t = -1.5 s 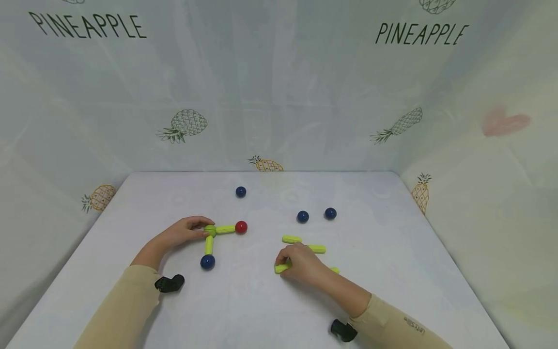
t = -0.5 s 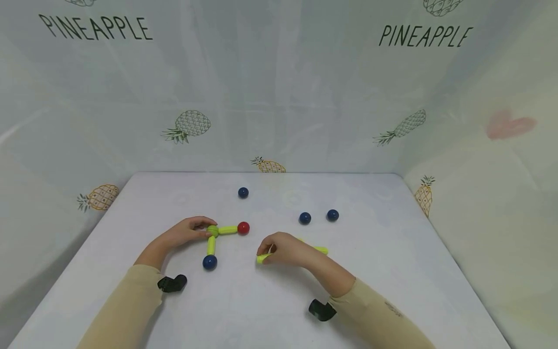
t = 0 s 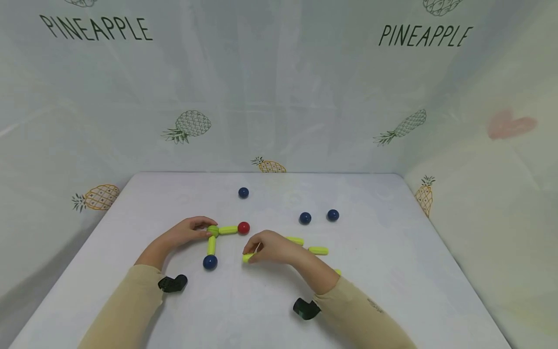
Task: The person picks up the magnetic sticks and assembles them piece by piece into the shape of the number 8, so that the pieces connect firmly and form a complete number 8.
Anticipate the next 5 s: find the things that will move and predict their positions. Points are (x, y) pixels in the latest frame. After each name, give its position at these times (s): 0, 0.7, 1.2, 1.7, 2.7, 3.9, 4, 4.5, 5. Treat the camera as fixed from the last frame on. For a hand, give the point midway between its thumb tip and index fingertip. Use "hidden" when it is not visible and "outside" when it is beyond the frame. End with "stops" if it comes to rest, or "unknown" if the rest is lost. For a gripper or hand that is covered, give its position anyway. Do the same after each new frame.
yellow-green magnetic stick: (251, 257) (236, 259) (231, 260) stops
right hand: (246, 263) (230, 263) (224, 264) (222, 263) (221, 262) (241, 219) (242, 216) (244, 206) (243, 198)

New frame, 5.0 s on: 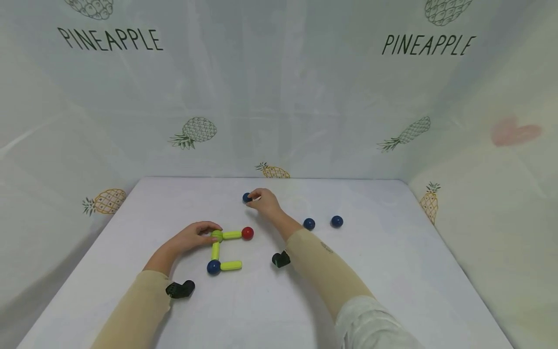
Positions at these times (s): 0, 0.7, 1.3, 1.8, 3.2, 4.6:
dark blue magnetic ball: (248, 198) (247, 197) (247, 197) (250, 200) (252, 216) (250, 242)
right hand: (247, 203) (246, 198) (246, 197) (248, 200) (249, 217) (248, 246)

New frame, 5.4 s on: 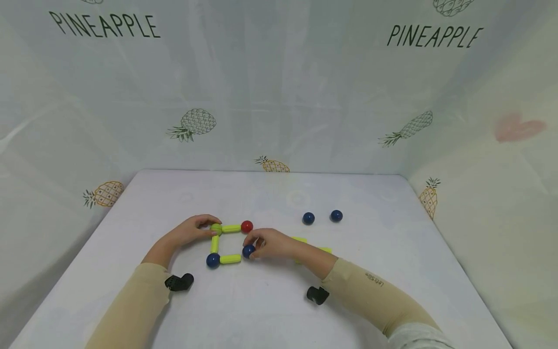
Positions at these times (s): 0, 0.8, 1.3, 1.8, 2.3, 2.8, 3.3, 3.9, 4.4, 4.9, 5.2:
yellow-green magnetic stick: (305, 260) (305, 260) (305, 260) (305, 260) (305, 260) (305, 260) (305, 260) (306, 259) (300, 258) (285, 253) (277, 248)
right hand: (247, 255) (246, 260) (249, 260) (263, 258) (278, 260) (291, 262) (300, 263) (302, 268) (297, 265) (282, 258) (272, 253)

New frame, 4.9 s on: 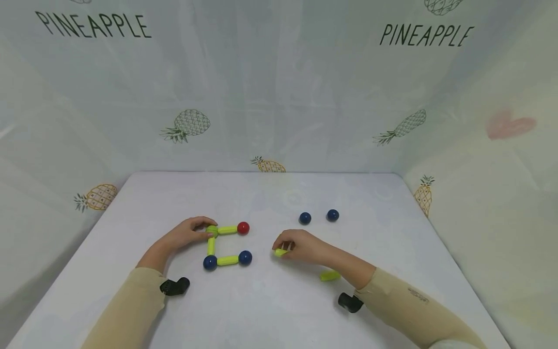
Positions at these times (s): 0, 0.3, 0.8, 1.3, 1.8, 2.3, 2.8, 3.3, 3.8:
yellow-green magnetic stick: (282, 253) (273, 248) (259, 241) (249, 238) (245, 239) (243, 238) (242, 240) stops
right hand: (278, 258) (269, 253) (253, 245) (244, 241) (241, 237) (240, 235) (240, 236) (240, 241) (244, 242)

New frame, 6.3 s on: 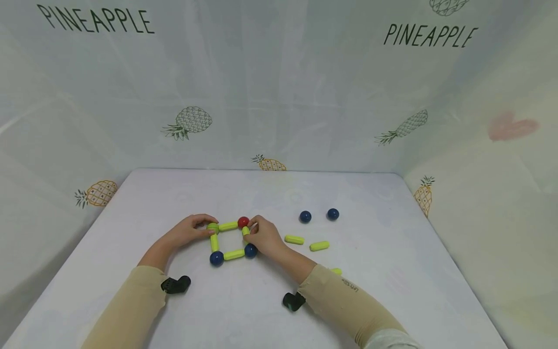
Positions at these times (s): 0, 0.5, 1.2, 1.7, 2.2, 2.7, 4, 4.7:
magnetic stick and ball assembly: (214, 229) (223, 224) (234, 219) (238, 216) (241, 214) (243, 213) (248, 209) (247, 209)
yellow-green magnetic stick: (234, 255) (242, 249) (252, 244) (257, 240) (258, 238) (262, 236) (267, 231) (262, 232)
dark blue magnetic ball: (251, 250) (259, 246) (268, 241) (273, 236) (274, 235) (277, 233) (281, 226) hidden
yellow-green magnetic stick: (247, 236) (256, 231) (265, 227) (269, 223) (271, 222) (273, 220) (277, 215) (278, 216)
yellow-green magnetic stick: (294, 238) (294, 238) (294, 238) (294, 238) (294, 238) (299, 239) (278, 245) (263, 248)
left hand: (215, 230) (219, 224) (233, 224) (238, 221) (240, 220) (242, 218) (247, 214) (248, 215)
right hand: (245, 235) (254, 230) (264, 225) (270, 223) (289, 231) (295, 242) (275, 250) (261, 249)

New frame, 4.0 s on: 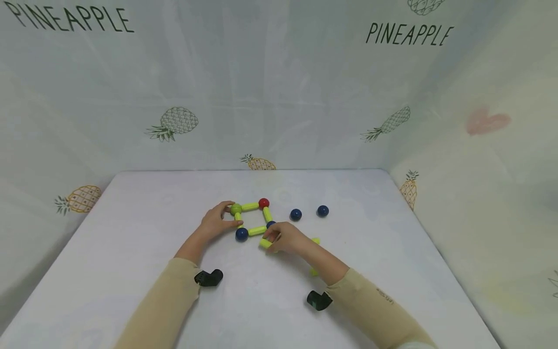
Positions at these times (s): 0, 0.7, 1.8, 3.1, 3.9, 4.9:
yellow-green magnetic stick: (268, 244) (253, 248) (246, 249) stops
right hand: (265, 249) (251, 248) (245, 247) (263, 240) (288, 232) (295, 218)

